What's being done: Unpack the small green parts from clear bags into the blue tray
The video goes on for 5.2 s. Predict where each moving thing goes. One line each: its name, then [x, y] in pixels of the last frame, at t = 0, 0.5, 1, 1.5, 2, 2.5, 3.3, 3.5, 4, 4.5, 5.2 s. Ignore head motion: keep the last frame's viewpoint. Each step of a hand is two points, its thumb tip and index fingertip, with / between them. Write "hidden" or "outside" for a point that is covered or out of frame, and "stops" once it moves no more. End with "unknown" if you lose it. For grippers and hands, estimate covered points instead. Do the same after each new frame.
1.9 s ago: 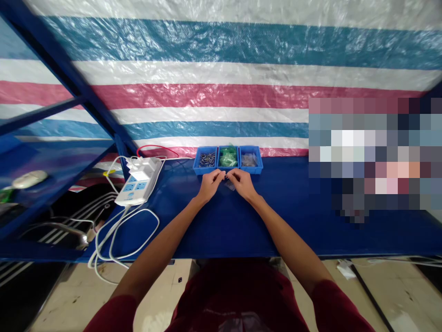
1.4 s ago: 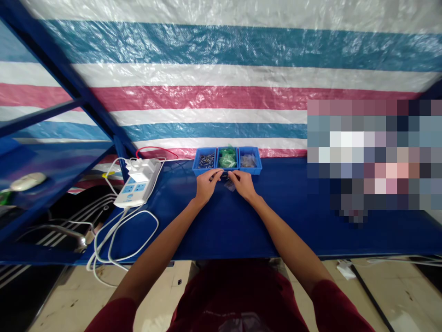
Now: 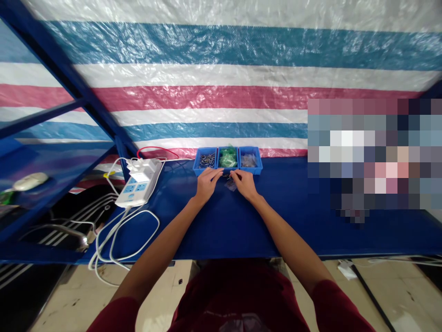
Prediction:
small clear plastic bag: [231, 185] [231, 185] [231, 185] [231, 185] [230, 185] [231, 183] [229, 175] [229, 176] [222, 188] [223, 185] [227, 175]
small dark screw: [227, 172] [226, 172] [225, 175] [208, 157] hidden hidden hidden hidden hidden hidden hidden
left hand: [223, 173]/[225, 170] [222, 172]/[222, 174] [225, 174]/[223, 176] [208, 160]/[211, 160] [218, 170]/[220, 170] [220, 172]/[222, 172] [227, 175]/[228, 172] [227, 175]/[227, 173] [223, 173]/[224, 174] [222, 177]/[225, 173] [226, 175]/[223, 173]
right hand: [230, 171]/[229, 179] [231, 171]/[229, 177] [228, 174]/[226, 174] [230, 174]/[228, 178] [228, 186]/[229, 183] [232, 184]/[231, 181] [232, 173]/[232, 173] [232, 172]/[232, 173] [233, 173]/[231, 174] [225, 192]/[228, 190] [231, 173]/[230, 175]

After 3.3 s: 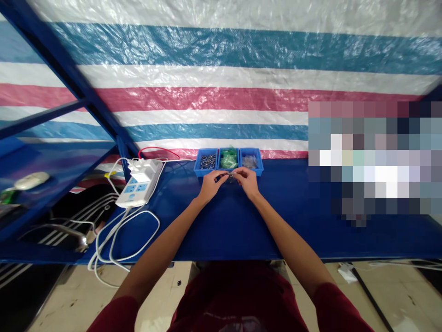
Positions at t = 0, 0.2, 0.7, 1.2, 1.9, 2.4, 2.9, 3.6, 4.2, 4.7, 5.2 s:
small clear plastic bag: [230, 176] [230, 177] [223, 189] [224, 186] [227, 176] [226, 178] stops
left hand: [228, 176]/[229, 173] [228, 176]/[228, 174] [224, 174]/[225, 175] [223, 178]/[226, 174] [227, 176]/[223, 174] [227, 175]/[226, 177] [225, 172]/[219, 183] [204, 163]/[206, 160] [217, 176]/[222, 175] [218, 177]/[224, 173] [220, 180]/[224, 179]
right hand: [234, 174]/[233, 174] [233, 173]/[233, 174] [234, 174]/[232, 175] [225, 193]/[228, 191] [232, 175]/[231, 176] [230, 174]/[230, 178] [231, 179]/[225, 176] [234, 172]/[232, 176] [227, 185]/[228, 180] stops

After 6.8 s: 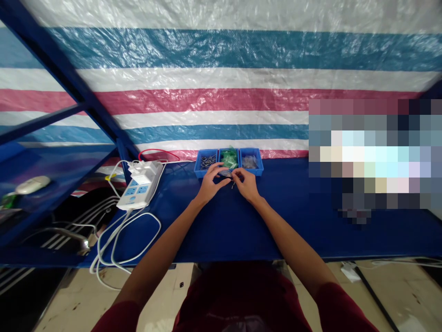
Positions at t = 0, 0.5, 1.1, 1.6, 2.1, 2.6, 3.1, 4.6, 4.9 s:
small clear plastic bag: [227, 173] [226, 176] [227, 178] [226, 178] [226, 178] [230, 171] [246, 165] hidden hidden
left hand: [229, 177]/[227, 172] [227, 177]/[225, 175] [225, 173]/[222, 172] [227, 177]/[225, 175] [226, 175]/[225, 175] [218, 170]/[220, 174] [230, 186]/[227, 186] [225, 176]/[224, 178] [224, 174]/[224, 175]
right hand: [232, 174]/[231, 176] [229, 177]/[228, 177] [229, 178]/[225, 177] [228, 178]/[228, 183] [229, 178]/[229, 180] [234, 173]/[235, 174] [241, 169]/[240, 166] [229, 175]/[230, 181] [230, 173]/[231, 183]

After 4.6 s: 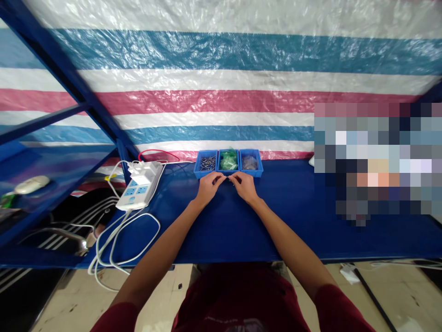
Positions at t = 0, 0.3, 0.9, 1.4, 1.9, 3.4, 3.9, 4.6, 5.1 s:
small dark screw: [227, 177] [227, 175] [226, 177] [227, 175] [226, 174] [225, 177] [208, 166] hidden hidden
left hand: [224, 176]/[224, 179] [224, 175]/[224, 175] [225, 175]/[223, 173] [225, 176]/[224, 177] [222, 173]/[220, 176] [224, 176]/[220, 186] [211, 165]/[207, 166] [220, 174]/[221, 176] [218, 173]/[220, 175]
right hand: [229, 175]/[229, 182] [230, 174]/[230, 184] [229, 177]/[227, 177] [230, 174]/[229, 179] [228, 176]/[228, 183] [227, 178]/[228, 183] [231, 178]/[232, 181] [234, 184]/[234, 182] [237, 184]/[237, 185]

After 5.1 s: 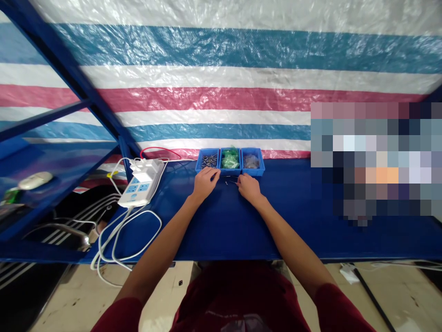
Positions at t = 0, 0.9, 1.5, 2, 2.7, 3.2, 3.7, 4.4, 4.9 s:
small dark screw: [235, 183] [227, 175] [228, 171] [227, 176] [227, 171] [210, 162] hidden hidden hidden
left hand: [220, 172]/[221, 173] [226, 175]/[224, 177] [220, 168]/[222, 168] [226, 174]/[221, 157] [221, 171]/[219, 176] [210, 164]/[208, 166] [226, 176]/[227, 175] stops
right hand: [238, 183]/[238, 183] [230, 175]/[228, 179] [232, 172]/[231, 179] [229, 176]/[225, 176] [234, 172]/[231, 173] [234, 177]/[233, 177] [233, 179]/[233, 179] [231, 174]/[229, 178] [235, 171]/[232, 175]

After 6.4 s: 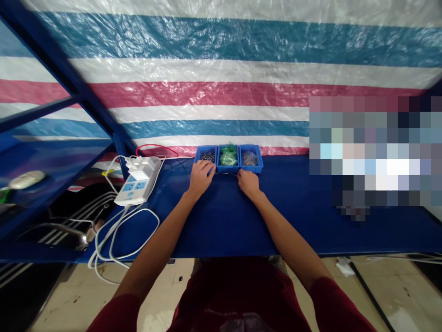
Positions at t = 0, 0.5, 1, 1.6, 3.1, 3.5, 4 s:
left hand: [215, 167]/[216, 168] [223, 175]/[225, 175] [224, 174]/[224, 174] [223, 171]/[223, 171] [222, 170]/[222, 166] [223, 171]/[221, 170] [223, 171]/[223, 177]
right hand: [239, 176]/[239, 176] [231, 175]/[230, 175] [229, 172]/[227, 175] [229, 172]/[225, 174] [233, 171]/[228, 170] [224, 177]/[221, 177] [229, 172]/[227, 175]

